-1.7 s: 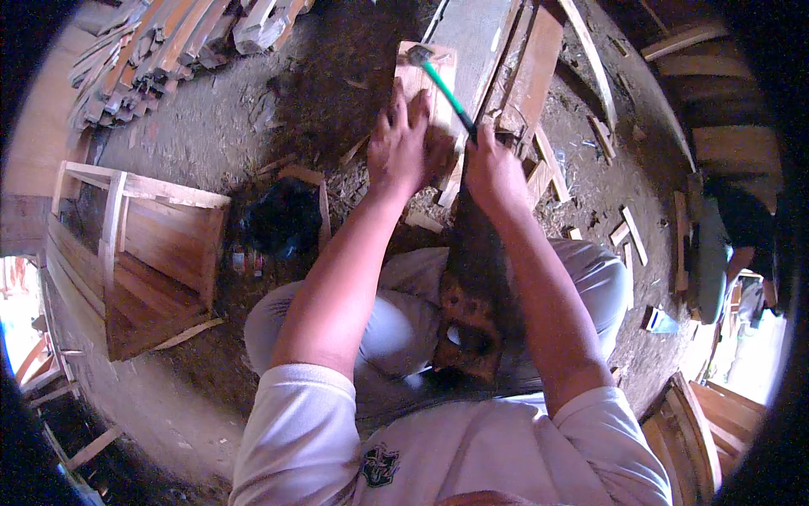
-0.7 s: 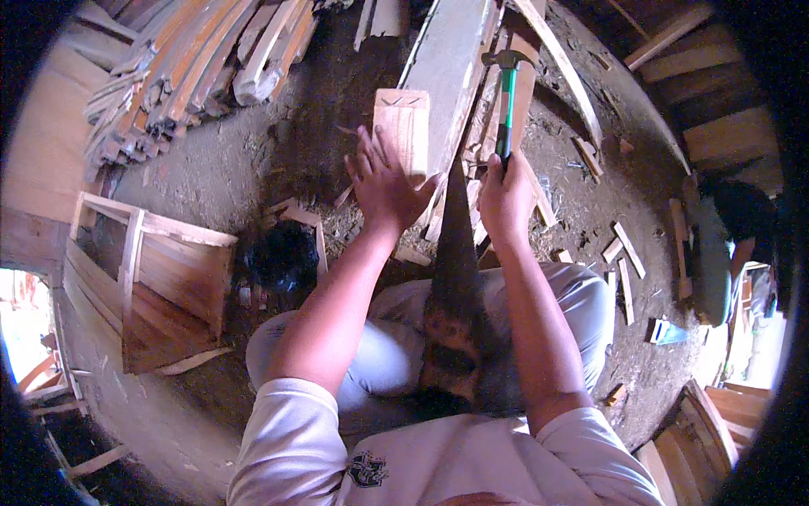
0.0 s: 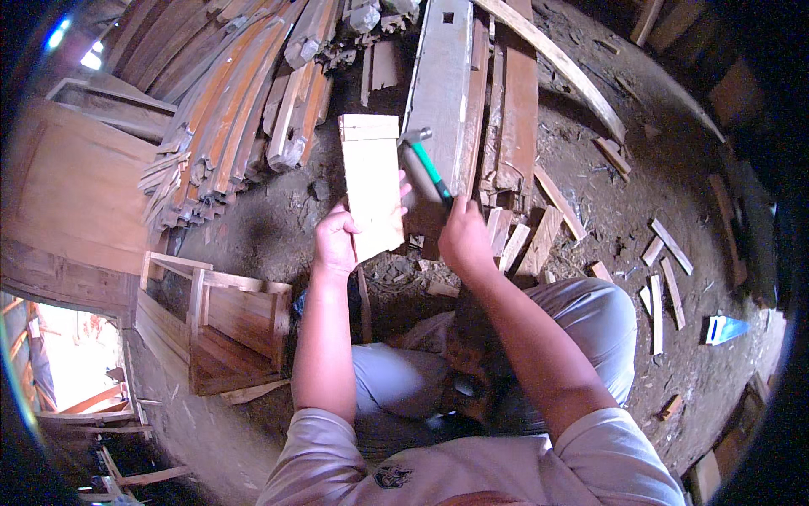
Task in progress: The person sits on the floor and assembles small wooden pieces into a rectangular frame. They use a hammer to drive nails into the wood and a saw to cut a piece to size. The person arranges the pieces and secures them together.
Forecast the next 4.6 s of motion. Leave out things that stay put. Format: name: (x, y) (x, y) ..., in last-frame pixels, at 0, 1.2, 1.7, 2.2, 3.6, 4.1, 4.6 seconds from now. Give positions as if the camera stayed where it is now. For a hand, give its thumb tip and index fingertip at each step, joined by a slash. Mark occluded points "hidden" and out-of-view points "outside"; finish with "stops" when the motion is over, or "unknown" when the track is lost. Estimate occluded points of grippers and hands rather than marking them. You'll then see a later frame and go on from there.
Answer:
green-handled claw hammer: (429, 167) (431, 203) stops
nailed wooden slat panel: (373, 183) (419, 221) (380, 195) (390, 185) (639, 144) (645, 267) (618, 195)
left hand: (354, 225)/(387, 172) (430, 249)/(420, 212) (407, 206)/(399, 188) (416, 202)/(397, 186) (385, 195)/(381, 192) (392, 225)/(386, 241) (334, 351)/(329, 357)
right hand: (452, 222)/(459, 207) (456, 176)/(458, 166) (420, 233)/(424, 219) (421, 236)/(420, 232) (622, 191)/(623, 190) (610, 284)/(608, 282) (564, 267)/(561, 260)

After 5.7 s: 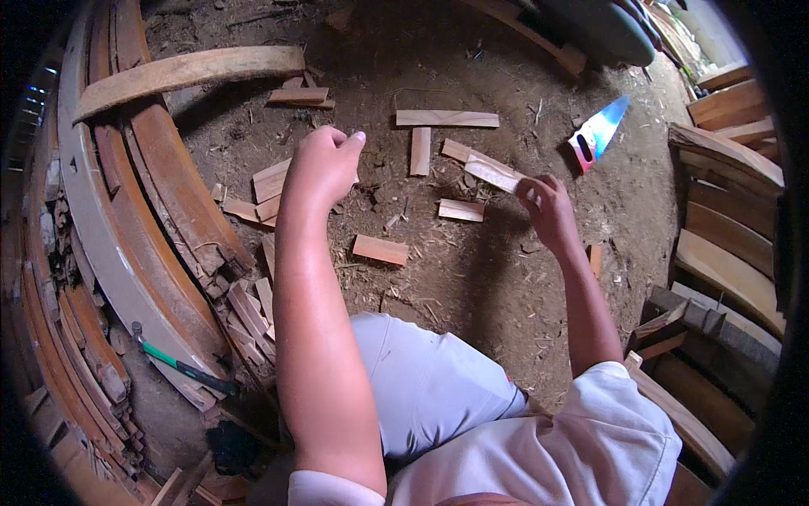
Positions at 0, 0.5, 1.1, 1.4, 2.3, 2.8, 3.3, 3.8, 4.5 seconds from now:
long pale wooden slat: (508, 180) (492, 186) stops
short reddish wood piece: (380, 249) (380, 249) (380, 249) (371, 246) (375, 157) (354, 147) (316, 135) (334, 154) (339, 154)
short cream wood piece: hidden hidden hidden hidden (376, 162) (354, 150) (316, 138) (317, 151) (289, 133)
short tan wood piece: (420, 151) (420, 151) (420, 151) (420, 151) (422, 142) (458, 200) (445, 247) stops
left hand: (361, 132)/(343, 145) (345, 144)/(330, 170) (282, 126)/(289, 154) (291, 126)/(296, 158) (382, 146)/(358, 125) (351, 129)/(340, 121) (314, 119)/(311, 113) (320, 132)/(307, 126) (288, 116)/(280, 119)
right hand: (522, 199)/(520, 186) (476, 218)/(473, 192) (440, 203)/(441, 182) (393, 264)/(394, 236) (410, 160)/(430, 140) (470, 225)/(469, 198) (444, 246)/(450, 210) (349, 168)/(359, 159) (351, 169)/(372, 154)

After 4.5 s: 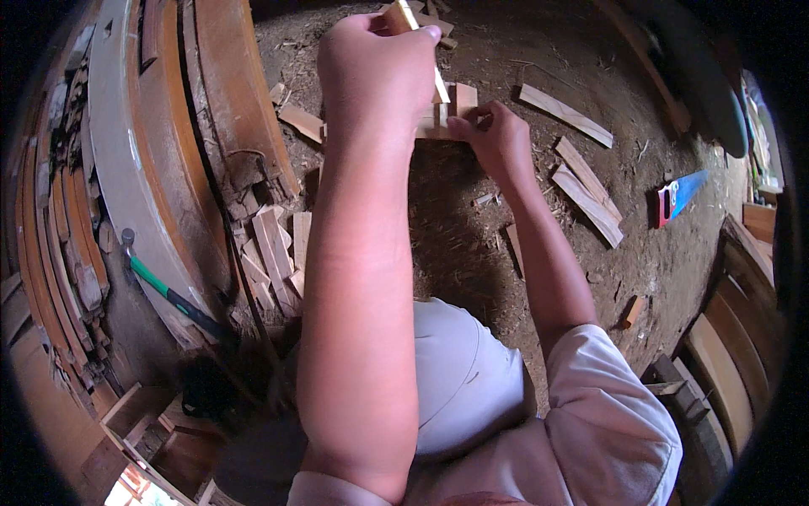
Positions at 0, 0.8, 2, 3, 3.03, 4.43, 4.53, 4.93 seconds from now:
nailed wooden slat panel: (430, 124) (430, 124) (430, 124) (430, 124) (430, 124) (430, 124) (430, 124) (401, 112)
long pale wooden slat: (588, 205) (588, 205) (597, 197) (609, 208) stops
short reddish wood piece: (466, 104) (509, 123) (534, 136) (545, 123) (547, 125) (542, 102) (493, 61) (441, 22)
short cream wood piece: (423, 53) (417, 52) (448, 61) (414, 143) (409, 151) (442, 80) (406, 57) (375, 64)
left hand: (436, 32)/(415, 32) (431, 27)/(421, 28) (448, 31)/(461, 29) (475, 40)/(453, 79) (480, 40)/(450, 83) (499, 80)/(473, 95) (462, 47)/(438, 65) (422, 3)/(398, 16)
right hand: (453, 124)/(478, 117) (494, 137)/(519, 131) (593, 211)/(602, 186) (534, 151)/(536, 141) (540, 151)/(542, 140) (520, 151)/(526, 139) (545, 131)/(537, 122) (428, 137)/(424, 69)

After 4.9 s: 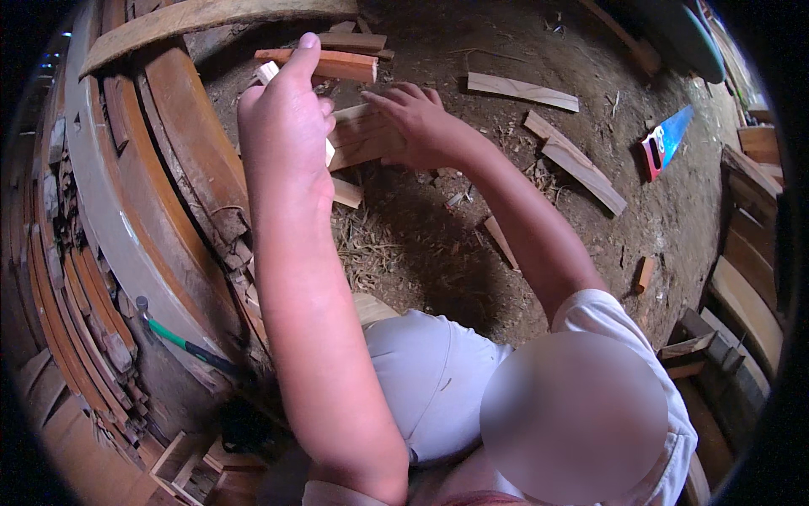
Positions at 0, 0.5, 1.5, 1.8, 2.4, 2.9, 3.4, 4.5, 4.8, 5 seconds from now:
nailed wooden slat panel: (356, 135) (365, 143) (410, 121) stops
long pale wooden slat: (585, 176) (585, 176) (585, 176) (585, 176) (576, 166) (567, 175) (571, 187) (601, 169) stops
short reddish wood piece: (321, 63) (312, 60) (305, 52) (395, 82) (403, 127) (386, 116) (505, 58) (507, 143) (524, 178) (532, 192)
short cream wood piece: (297, 111) (265, 68) (320, 138) (341, 80) (373, 114) (355, 108) (459, 47) (473, 109) (463, 125) (490, 135)
left hand: (319, 40)/(305, 59) (310, 27)/(302, 44) (296, 29)/(298, 41) (400, 63)/(388, 75) (400, 113)/(383, 119) (377, 100)/(361, 103) (482, 47)/(494, 47) (498, 126)/(487, 125) (465, 77)/(469, 102) (501, 86)/(497, 109)
right hand: (391, 151)/(367, 88) (399, 165)/(363, 115) (475, 135)/(468, 87) (505, 191)/(513, 160) (574, 184)/(574, 154) (545, 183)/(541, 163) (549, 188)/(547, 172) (499, 193)/(535, 91) (512, 207)/(537, 130) (507, 217)/(555, 124)

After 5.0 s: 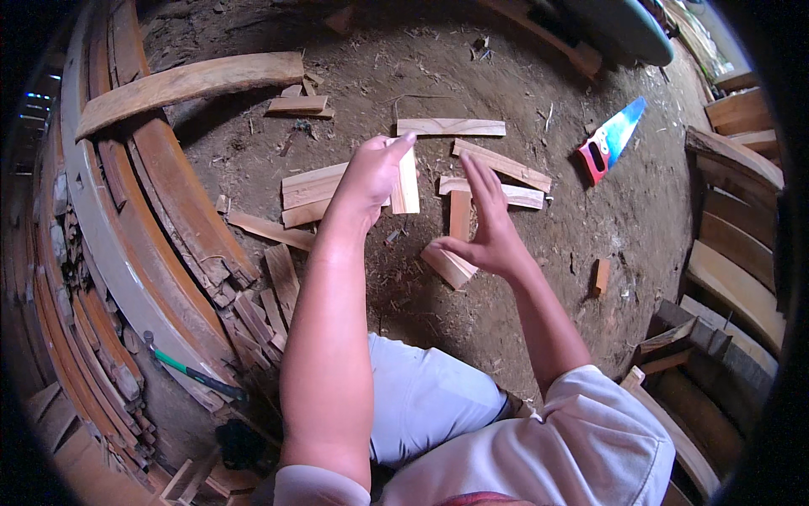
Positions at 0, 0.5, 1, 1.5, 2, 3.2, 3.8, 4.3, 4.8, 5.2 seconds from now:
long pale wooden slat: (496, 192) (496, 192) (483, 191) (465, 183) (463, 189) (466, 189) (470, 192) (462, 193) stops
long tan wooden slat: (502, 164) (502, 164) (502, 164) (502, 164) (502, 164) (502, 164) (502, 164) (491, 163) (465, 161) (466, 170)
short reddish wood piece: (459, 216) (459, 216) (459, 216) (459, 216) (459, 216) (470, 241) stops
short cream wood piece: (404, 180) (422, 172) stops
left hand: (413, 133)/(415, 152) (352, 138)/(345, 164) (384, 155)/(375, 162) (405, 174)/(408, 172) (418, 184)/(416, 184) (418, 178)/(415, 181) (421, 180)/(417, 187) (396, 162)/(398, 168) (395, 167)/(393, 171) (405, 170)/(392, 175)
right hand: (435, 246)/(467, 156) (434, 203)/(413, 131) (489, 203)/(483, 168) (480, 189)/(466, 168) (477, 200)/(458, 172) (456, 203)/(446, 173) (455, 199)/(445, 184) (469, 181)/(464, 152) (468, 169)/(460, 148) (450, 183)/(447, 157)

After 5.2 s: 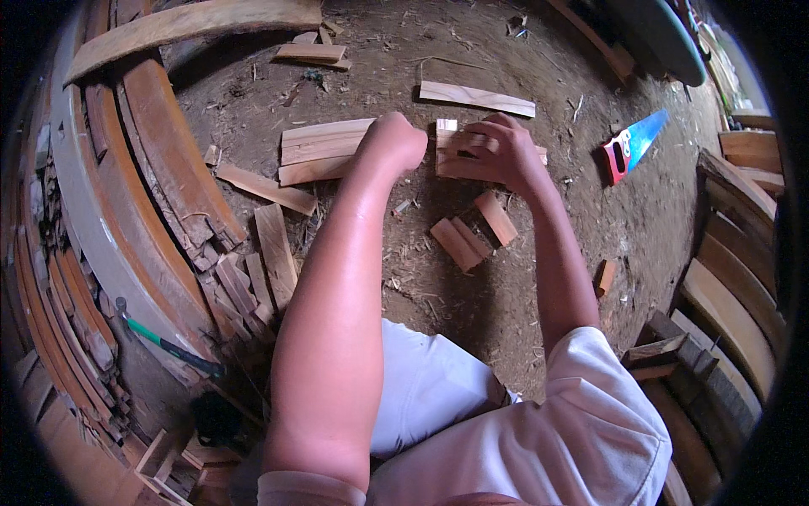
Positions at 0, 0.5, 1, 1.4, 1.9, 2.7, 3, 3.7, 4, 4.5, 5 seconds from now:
long dark-grained wooden slat: (478, 97) (478, 97) (478, 97) (478, 97) (478, 97) (478, 97) (478, 97) (478, 97) (478, 97) (475, 100) (528, 108)
left hand: (421, 136)/(405, 141) (423, 172)/(409, 145) (430, 173)/(419, 151) (426, 170)/(420, 151) (426, 169)/(423, 152) (426, 167)/(419, 160) (438, 166)/(426, 166) (439, 150)/(423, 163) (425, 150)/(417, 165) (425, 150)/(418, 164) (429, 155)/(418, 154)
right hand: (469, 157)/(469, 130) (464, 156)/(462, 135) (464, 160)/(465, 139) (465, 161)/(464, 140) (461, 161)/(464, 140) (460, 162)/(463, 138) (462, 162)/(464, 139) (463, 161)/(462, 141) (475, 119)/(476, 100) (467, 107)/(462, 87) (515, 101)/(529, 86)

